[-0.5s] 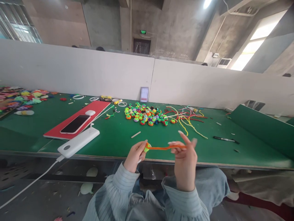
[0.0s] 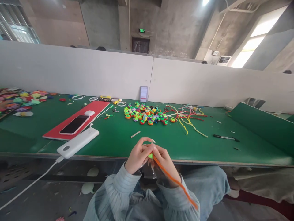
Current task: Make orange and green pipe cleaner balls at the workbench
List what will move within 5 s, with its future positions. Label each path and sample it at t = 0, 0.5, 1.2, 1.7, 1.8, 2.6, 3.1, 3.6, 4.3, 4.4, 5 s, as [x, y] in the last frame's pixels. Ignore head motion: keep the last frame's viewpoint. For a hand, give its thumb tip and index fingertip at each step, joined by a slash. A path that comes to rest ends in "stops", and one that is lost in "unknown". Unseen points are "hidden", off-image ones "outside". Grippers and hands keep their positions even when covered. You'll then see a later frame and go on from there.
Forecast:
green ball with orange pipe cleaner: [152, 156] [154, 146] [153, 144] [153, 145] [153, 145] [153, 144] [152, 144] [155, 145] [153, 145] [153, 143] [156, 139]
left hand: [154, 145]/[153, 143] [152, 159]/[158, 155] [153, 149]/[151, 152] [154, 151]/[152, 149] [154, 150]/[151, 149] [149, 145]/[150, 149] [149, 143]/[149, 151] [149, 145]/[151, 152] [145, 142]/[146, 149] [150, 147]/[147, 147] [151, 142]/[147, 146]
right hand: [152, 146]/[144, 150] [157, 140]/[154, 143] [154, 146]/[149, 142] [154, 143]/[152, 144] [155, 142]/[152, 143] [155, 141]/[150, 144] [156, 143]/[151, 140] [153, 142]/[153, 142] [155, 140]/[152, 140] [155, 139]/[152, 139] [151, 137]/[146, 139]

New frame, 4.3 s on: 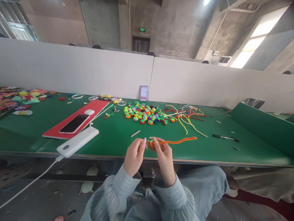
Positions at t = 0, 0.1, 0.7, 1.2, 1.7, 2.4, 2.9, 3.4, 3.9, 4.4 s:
green ball with orange pipe cleaner: [153, 144] [153, 143] [156, 139] [158, 133] [155, 134] [156, 134] [155, 136] [155, 137] [153, 137] [149, 135]
left hand: [145, 141]/[146, 148] [150, 146]/[147, 146] [150, 141]/[147, 145] [152, 133]/[150, 137] [154, 131]/[155, 137] [153, 132]/[154, 140] [153, 134]/[155, 139] [152, 134]/[155, 140] [153, 136]/[154, 142] [148, 132]/[146, 139]
right hand: [154, 139]/[152, 139] [155, 138]/[152, 138] [151, 136]/[146, 139] [155, 130]/[152, 128] [157, 130]/[153, 128] [158, 131]/[152, 128] [157, 132]/[151, 131] [157, 133]/[151, 132] [155, 134]/[149, 133] [150, 133]/[147, 127]

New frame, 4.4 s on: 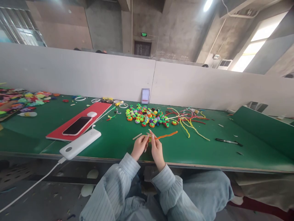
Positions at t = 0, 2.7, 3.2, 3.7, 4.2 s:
green ball with orange pipe cleaner: [151, 138] [150, 142] [149, 156] [153, 147] [153, 147]
left hand: [149, 135]/[148, 142] [148, 136]/[148, 144] [150, 143]/[150, 140] [150, 156]/[154, 151] [152, 150]/[153, 153]

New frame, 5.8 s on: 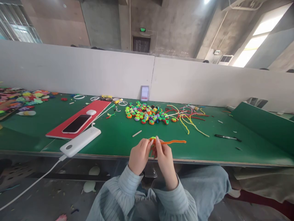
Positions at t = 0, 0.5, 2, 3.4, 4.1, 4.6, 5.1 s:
green ball with orange pipe cleaner: [153, 141] [152, 141] [152, 132] [151, 120] [152, 126] [153, 131] [152, 131]
left hand: [150, 144]/[150, 147] [148, 141]/[148, 149] [146, 132]/[145, 135] [148, 119]/[149, 126] [150, 122]/[149, 131] [151, 130]/[150, 135] [150, 130]/[149, 135]
right hand: [156, 138]/[152, 147] [154, 140]/[150, 147] [148, 129]/[146, 133] [154, 119]/[150, 120] [155, 123]/[151, 125] [155, 128]/[153, 134] [155, 129]/[152, 134]

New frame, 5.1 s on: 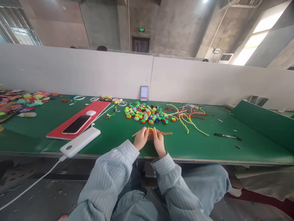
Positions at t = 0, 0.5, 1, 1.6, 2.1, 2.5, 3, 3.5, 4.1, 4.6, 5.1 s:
green ball with orange pipe cleaner: [151, 131] [154, 133] [152, 131] [152, 132] [152, 132] [153, 133] [152, 132] [152, 131] [156, 141] [158, 144] [157, 145]
left hand: [149, 129]/[148, 134] [152, 133]/[152, 134] [151, 134]/[151, 137] [150, 132]/[149, 137] [149, 130]/[149, 137] [151, 130]/[150, 135] [150, 131]/[149, 137] [151, 129]/[151, 135] [152, 140]/[154, 147] [155, 141]/[159, 144] [154, 140]/[157, 148]
right hand: [154, 129]/[151, 134] [156, 128]/[153, 129] [155, 129]/[151, 128] [152, 130]/[149, 128] [156, 128]/[150, 131] [156, 128]/[148, 133] [152, 130]/[149, 131] [154, 130]/[151, 128] [159, 140]/[154, 135] [161, 141]/[153, 141] [167, 142]/[152, 138]

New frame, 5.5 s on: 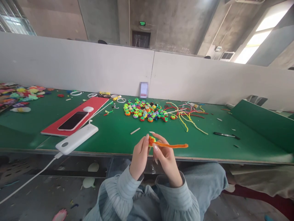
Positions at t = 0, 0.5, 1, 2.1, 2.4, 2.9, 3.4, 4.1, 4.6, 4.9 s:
left hand: [148, 138]/[151, 145] [149, 140]/[152, 147] [152, 142]/[153, 147] [150, 139]/[155, 143] [151, 139]/[153, 147] [149, 141]/[151, 148] [151, 146]/[153, 150] [149, 142]/[150, 151] [149, 146]/[148, 150] [151, 144]/[151, 149]
right hand: [156, 144]/[152, 135] [156, 141]/[150, 137] [155, 141]/[149, 139] [157, 140]/[151, 140] [155, 142]/[150, 140] [156, 140]/[152, 141] [155, 141]/[152, 143] [153, 143]/[150, 141] [153, 145]/[149, 144] [156, 141]/[152, 141]

